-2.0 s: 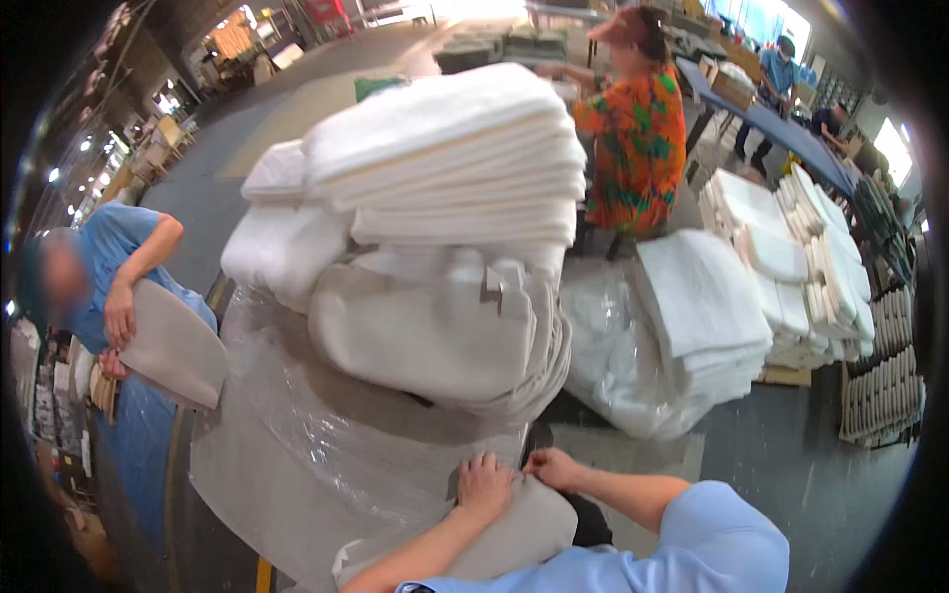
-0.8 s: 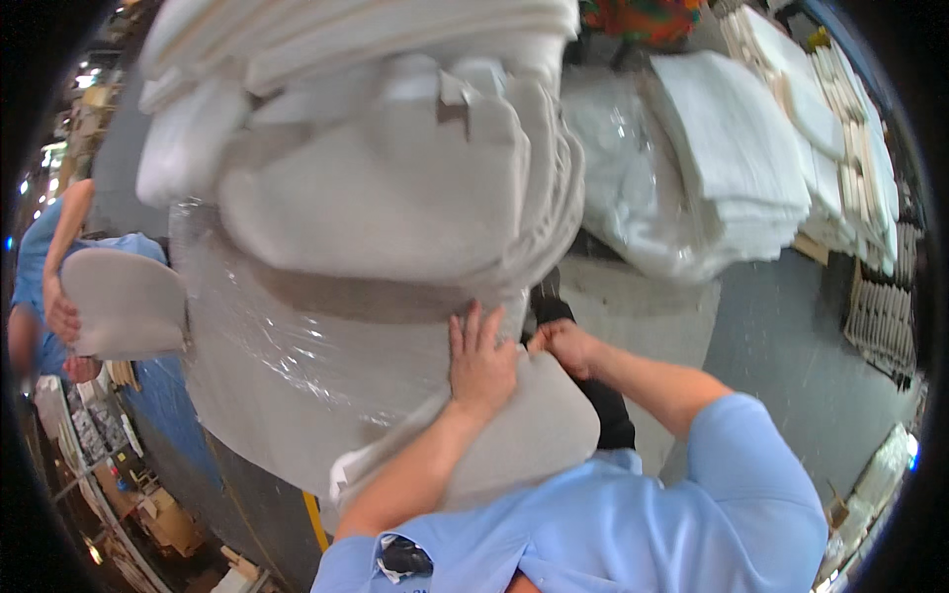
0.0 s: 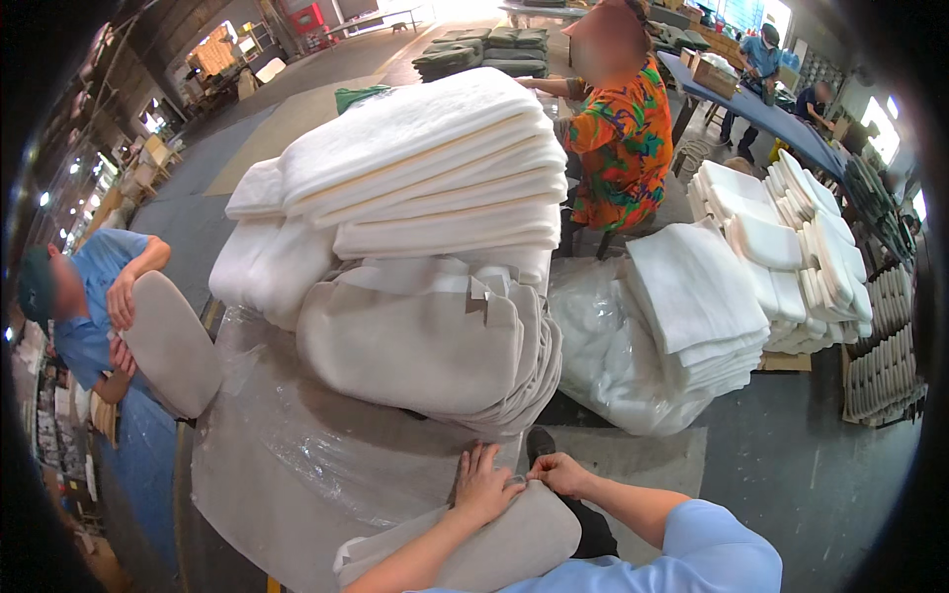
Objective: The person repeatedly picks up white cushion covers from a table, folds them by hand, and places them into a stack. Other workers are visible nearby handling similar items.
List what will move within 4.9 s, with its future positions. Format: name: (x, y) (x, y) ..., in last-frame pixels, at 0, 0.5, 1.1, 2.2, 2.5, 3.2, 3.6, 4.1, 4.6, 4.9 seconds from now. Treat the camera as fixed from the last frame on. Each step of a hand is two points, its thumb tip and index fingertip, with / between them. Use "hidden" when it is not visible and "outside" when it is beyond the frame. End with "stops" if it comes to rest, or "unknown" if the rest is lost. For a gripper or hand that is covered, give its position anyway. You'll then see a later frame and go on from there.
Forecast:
beige fabric-covered cushion: (489, 546) (504, 537) (468, 533) (486, 532) (447, 553) (309, 533) (366, 570) (447, 554) (462, 557) (461, 560)
left hand: (520, 486)/(507, 479) (522, 481)/(512, 475) (541, 492)/(543, 481) (488, 474)/(495, 470) outside (315, 586)/(287, 562) outside/(335, 583) outside/(397, 559) (498, 480)/(490, 485) (518, 499)/(506, 496)
right hand: (523, 475)/(532, 481) (523, 482)/(523, 487) (509, 488)/(501, 493) (507, 482)/(503, 487) (506, 482)/(513, 498) (447, 530)/(438, 499) (421, 522)/(426, 505) (486, 535)/(495, 529) (510, 519)/(501, 523) (514, 514)/(506, 522)

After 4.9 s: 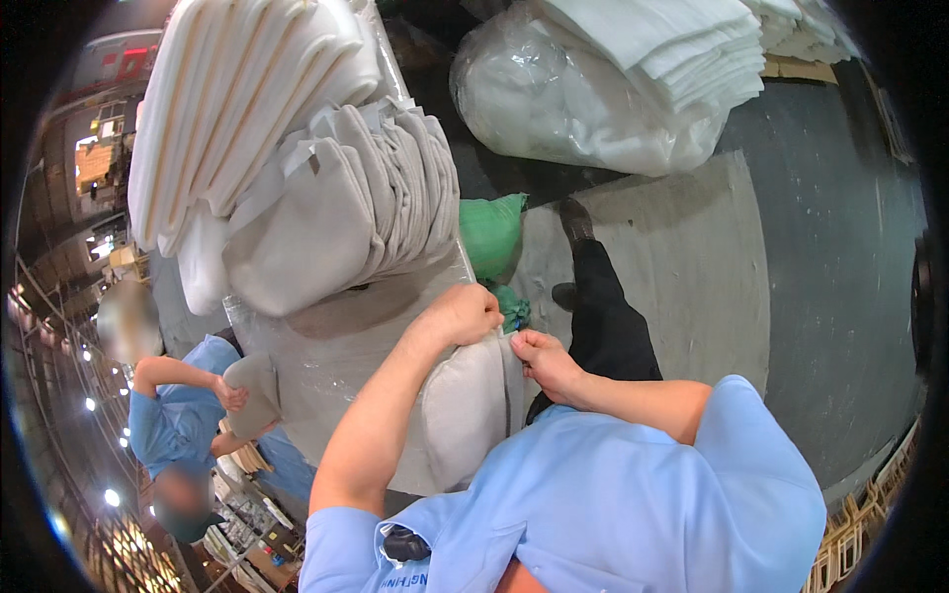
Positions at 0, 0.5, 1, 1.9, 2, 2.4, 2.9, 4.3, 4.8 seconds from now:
beige fabric-covered cushion: (467, 412) (474, 407) (495, 400) (521, 417) (530, 422) (525, 419) (528, 413) (519, 419) (508, 423)
left hand: (499, 321)/(489, 320) (501, 331)/(494, 333) (513, 312)/(508, 315) (532, 327)/(531, 331) (546, 336)/(545, 340) (540, 330)/(541, 330) (542, 326)/(542, 324) (523, 326)/(519, 326) (507, 386)/(512, 367)
right hand: (510, 336)/(505, 349) (517, 329)/(512, 341) (511, 316)/(501, 323) (532, 338)/(524, 341) (547, 342)/(535, 352) (545, 344)/(533, 355) (539, 338)/(527, 350) (527, 315)/(511, 330) (545, 335)/(535, 332)

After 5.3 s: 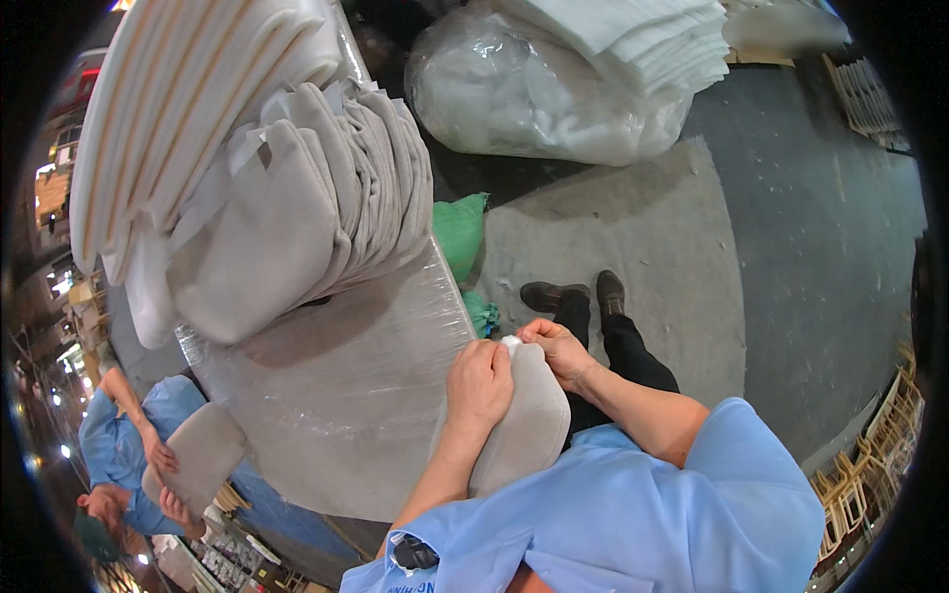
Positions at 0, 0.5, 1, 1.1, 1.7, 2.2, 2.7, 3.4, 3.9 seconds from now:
beige fabric-covered cushion: (512, 433) (512, 434) (511, 433) (511, 432) (492, 436) (494, 437) (495, 437) (529, 435) (517, 432)
left hand: (504, 348)/(501, 354) (508, 352)/(501, 361) (523, 327)/(520, 332) (520, 327)/(514, 332) (539, 343)/(507, 350) (539, 349)/(525, 354) (533, 343)/(522, 351) (527, 329)/(524, 336) (505, 336)/(504, 334)
right hand: (521, 331)/(522, 335) (529, 339)/(524, 336) (526, 336)/(526, 336) (526, 334)/(524, 336) (524, 325)/(497, 340) (521, 325)/(501, 341) (533, 322)/(505, 338) (512, 336)/(515, 339) (512, 322)/(505, 337)

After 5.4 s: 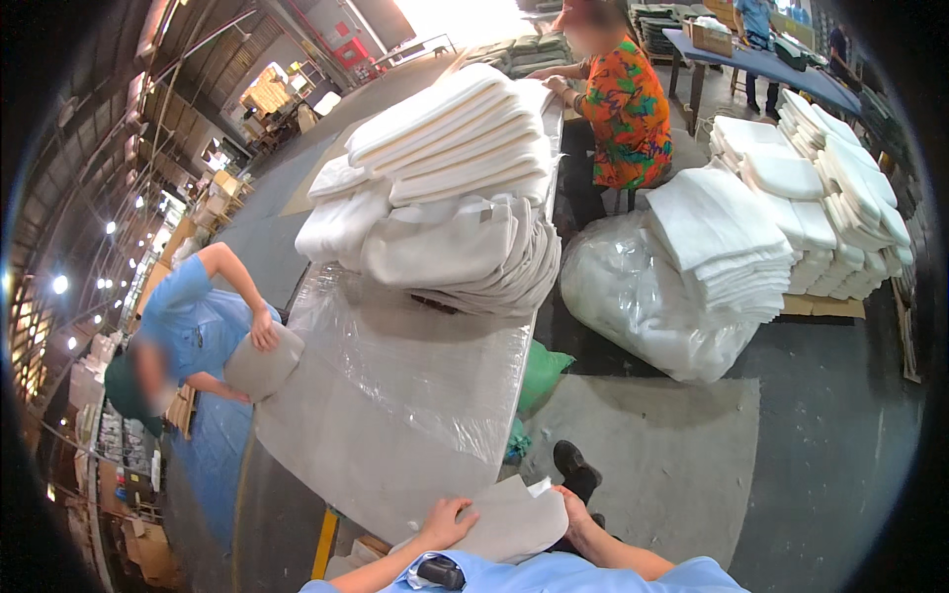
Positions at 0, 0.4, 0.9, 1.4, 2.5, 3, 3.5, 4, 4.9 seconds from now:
beige fabric-covered cushion: (497, 531) (481, 555) (441, 547) (439, 531) (429, 525) (444, 530) (455, 538) (454, 540) (450, 561)
left hand: (480, 511)/(471, 497) (456, 547)/(467, 535) (432, 539)/(449, 526) (448, 521)/(461, 512) (515, 531)/(501, 518) (528, 528)/(518, 526) (545, 530)/(520, 532) (532, 537)/(521, 535) (524, 521)/(515, 520)
right hand: (546, 485)/(547, 487) (521, 519)/(522, 519) (503, 517)/(503, 519) (507, 510)/(506, 512) (527, 513)/(514, 508) (549, 516)/(526, 510) (541, 535)/(521, 522) (542, 522)/(525, 514) (520, 507)/(513, 515)

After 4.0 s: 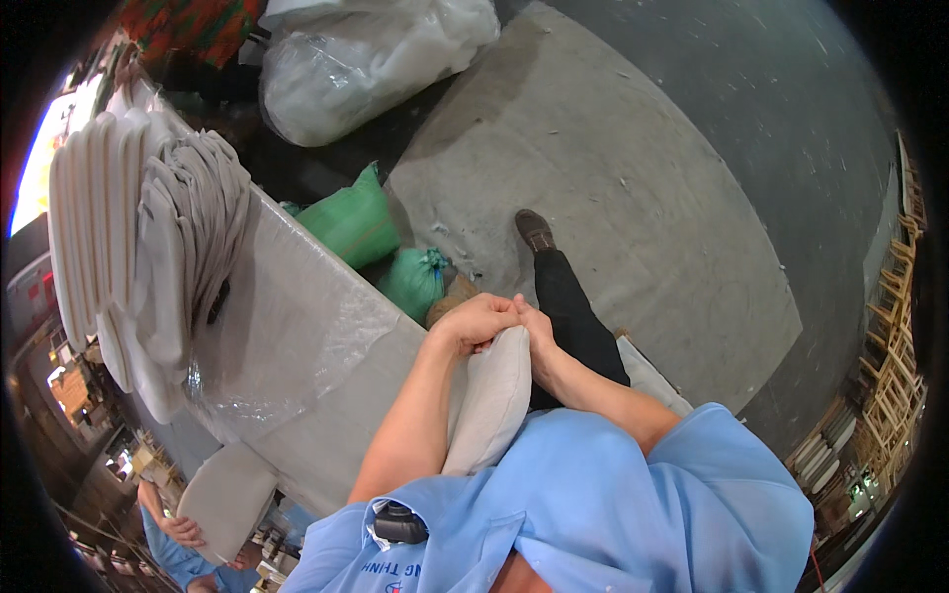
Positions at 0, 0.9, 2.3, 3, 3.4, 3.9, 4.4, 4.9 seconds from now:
beige fabric-covered cushion: (486, 408) (512, 423) (471, 428) (453, 418) (446, 386) (459, 380) (449, 389) (448, 392)
left hand: (526, 318)/(515, 330) (499, 317)/(495, 325) (434, 370)/(436, 364) (412, 409)/(413, 410) (408, 406)/(416, 407) (434, 427)/(447, 433) (436, 442)/(445, 447) (437, 455)/(442, 457)
right hand: (518, 293)/(496, 308) (490, 307)/(494, 320) (487, 310)/(477, 326) (365, 295)/(370, 310) (318, 300)/(333, 291) (375, 343)/(375, 327) (367, 338)/(367, 323) (345, 339)/(344, 320)

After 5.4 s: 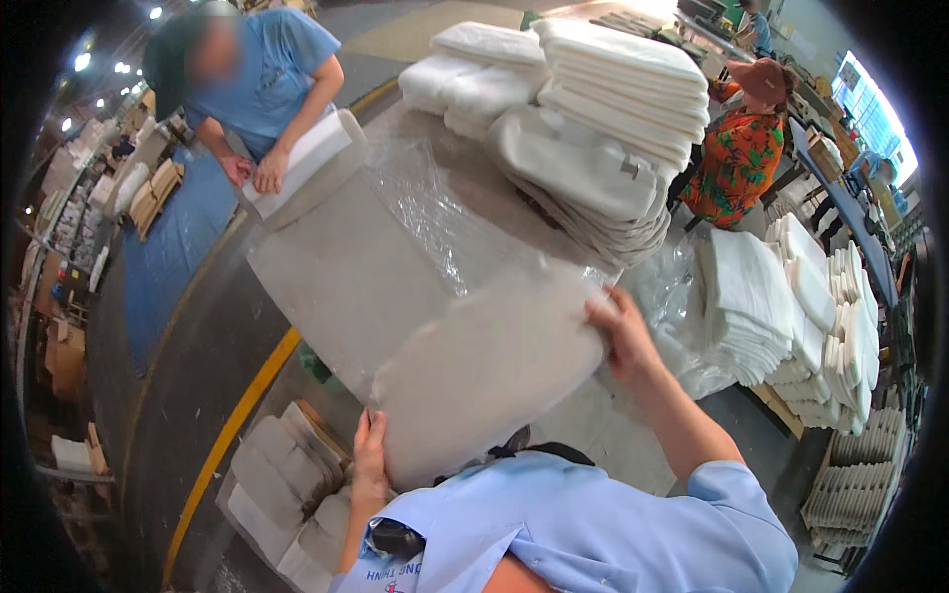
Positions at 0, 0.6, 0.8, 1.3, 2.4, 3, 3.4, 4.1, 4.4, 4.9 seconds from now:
beige fabric-covered cushion: (486, 371) (450, 369) (467, 407) (494, 421) (493, 425) (497, 439) (498, 440) (487, 417) (495, 423) (476, 409)
left hand: (381, 414)/(381, 400) (350, 389)/(399, 382) (405, 381)/(424, 389) (438, 386)/(431, 393) (415, 461)/(402, 465) (402, 451)/(400, 474) (400, 452)/(410, 474) (403, 456)/(386, 455) (411, 451)/(402, 451) (375, 427)/(388, 429)
right hand: (587, 300)/(598, 283) (559, 391)/(532, 348) (520, 417)/(477, 405) (507, 359)/(501, 348) (556, 365)/(578, 350) (563, 353)/(588, 366) (557, 349)/(575, 372) (551, 356)/(563, 350) (548, 364)/(557, 362) (515, 337)/(516, 310)

